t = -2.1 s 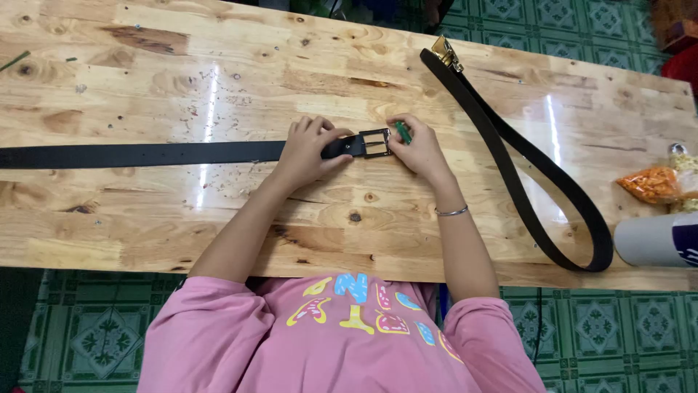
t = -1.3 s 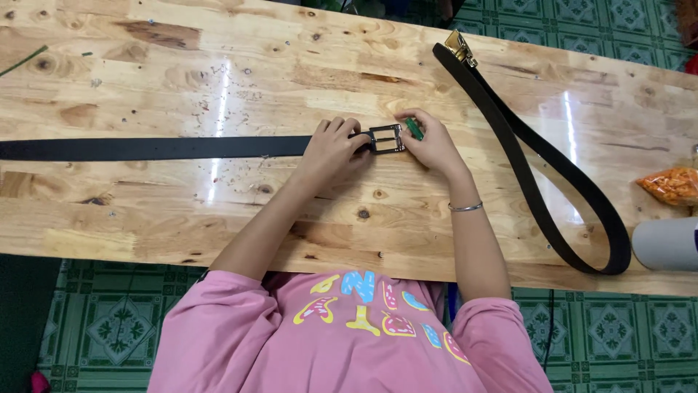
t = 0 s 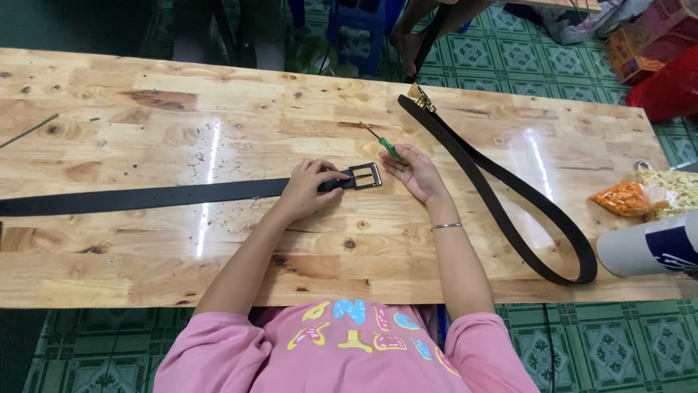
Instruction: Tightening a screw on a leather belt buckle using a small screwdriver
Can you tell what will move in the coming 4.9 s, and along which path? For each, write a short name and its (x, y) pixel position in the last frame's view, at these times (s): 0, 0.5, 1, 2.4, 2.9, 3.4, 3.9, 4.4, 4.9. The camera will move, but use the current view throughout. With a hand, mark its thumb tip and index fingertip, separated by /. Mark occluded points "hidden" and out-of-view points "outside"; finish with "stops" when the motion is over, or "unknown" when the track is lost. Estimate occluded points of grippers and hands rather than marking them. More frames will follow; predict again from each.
small green-handled screwdriver: (385, 143) (382, 141) (371, 154) (384, 136) (381, 138) (377, 144) (369, 149) (367, 151) (368, 162)
right hand: (399, 150)/(394, 147) (393, 152)/(388, 148) (385, 161)/(384, 158) (390, 153)/(394, 149) (389, 155)/(392, 150) (384, 160)/(387, 149) stops

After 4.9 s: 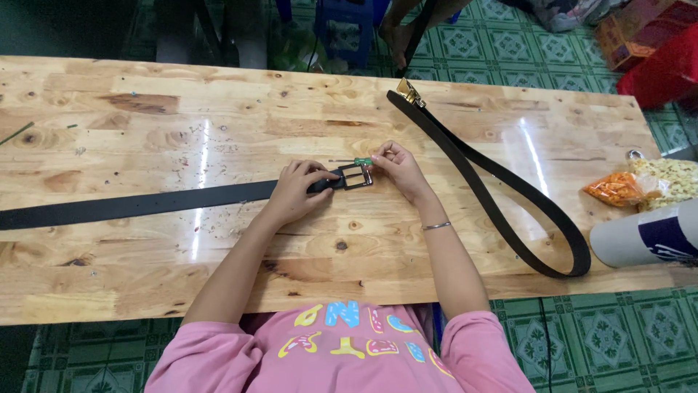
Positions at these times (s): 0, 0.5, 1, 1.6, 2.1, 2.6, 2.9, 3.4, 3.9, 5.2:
small green-handled screwdriver: (358, 162) (360, 163) (370, 162) (367, 161) (370, 161) (364, 158) (369, 157) (374, 149) stops
left hand: (331, 190)/(335, 177) (332, 189)/(331, 165) (331, 190)/(335, 180) (332, 190)/(337, 181) (333, 190)/(330, 158) (331, 190)/(321, 152) (333, 190)/(327, 154) (334, 190)/(333, 171) (334, 190)/(333, 171) (335, 188)/(335, 178)
right hand: (372, 158)/(376, 153) (373, 159)/(375, 155) (384, 147)/(380, 148) (383, 146)/(378, 146) (384, 146)/(380, 147) (382, 150)/(378, 146) (386, 148)/(381, 145) (393, 139)/(387, 139) stops

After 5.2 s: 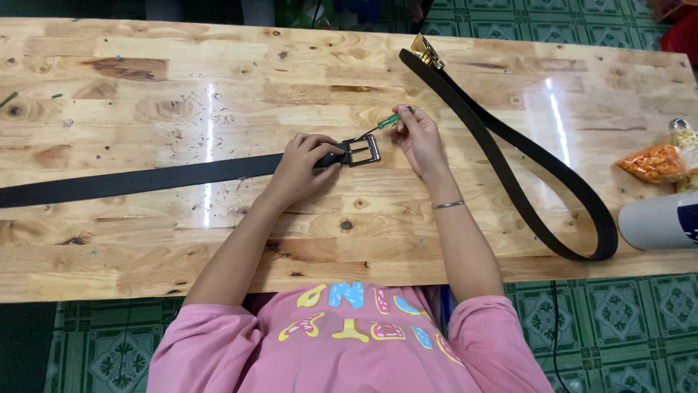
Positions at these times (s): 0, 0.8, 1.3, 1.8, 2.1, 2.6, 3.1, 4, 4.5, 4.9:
small green-handled screwdriver: (383, 123) (392, 131) (385, 133) (384, 133) (381, 136) (387, 133) (385, 135) stops
right hand: (401, 108)/(395, 110) (382, 122)/(381, 127) (371, 127)/(374, 131) (373, 127)/(374, 131) (366, 129)/(371, 134) (372, 128)/(377, 132) (370, 127)/(375, 132) (370, 129)/(375, 133) stops

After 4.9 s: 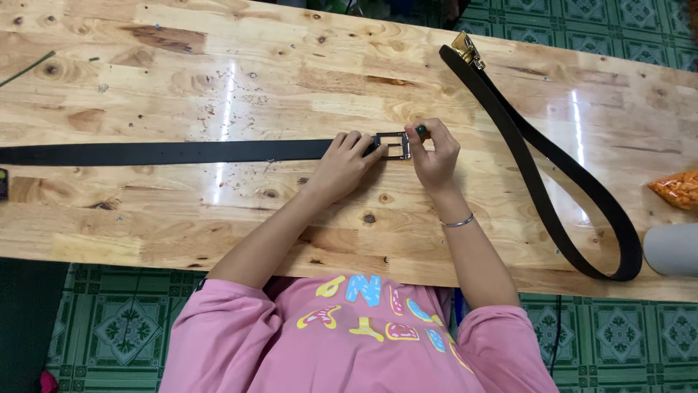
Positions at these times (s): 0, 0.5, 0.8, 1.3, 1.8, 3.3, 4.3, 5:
small green-handled screwdriver: (420, 132) (420, 132) (422, 131) (422, 129) (422, 130) (424, 131) (402, 124) (437, 112)
right hand: (407, 125)/(412, 131) (408, 124)/(411, 129) (409, 122)/(412, 128) (409, 123)/(412, 129) (408, 122)/(413, 128) (410, 123)/(414, 128) (389, 126)/(393, 134) (430, 109)/(419, 113)

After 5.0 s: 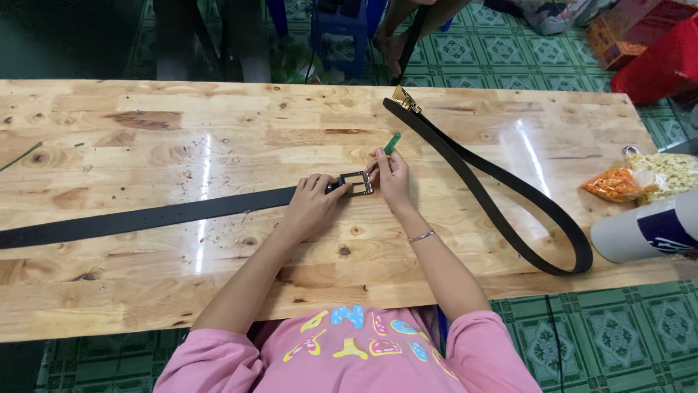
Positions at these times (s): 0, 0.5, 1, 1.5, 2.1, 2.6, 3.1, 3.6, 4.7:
small green-handled screwdriver: (387, 151) (385, 150) (390, 153) (383, 150) (374, 157) (379, 153) (412, 153) (362, 176) (350, 180)
left hand: (334, 197)/(347, 187) (337, 197)/(349, 188) (344, 196)/(351, 187) (341, 201)/(345, 166) (334, 193)/(330, 160) (337, 199)/(337, 185) (338, 194)/(339, 189) (325, 203)/(311, 181) (325, 199)/(311, 182)
right hand: (381, 149)/(373, 154) (377, 151)/(369, 155) (384, 151)/(379, 144) (372, 152)/(366, 149) (365, 159)/(360, 149) (371, 153)/(364, 145) (407, 149)/(399, 140) (349, 174)/(352, 168) (341, 179)/(344, 179)

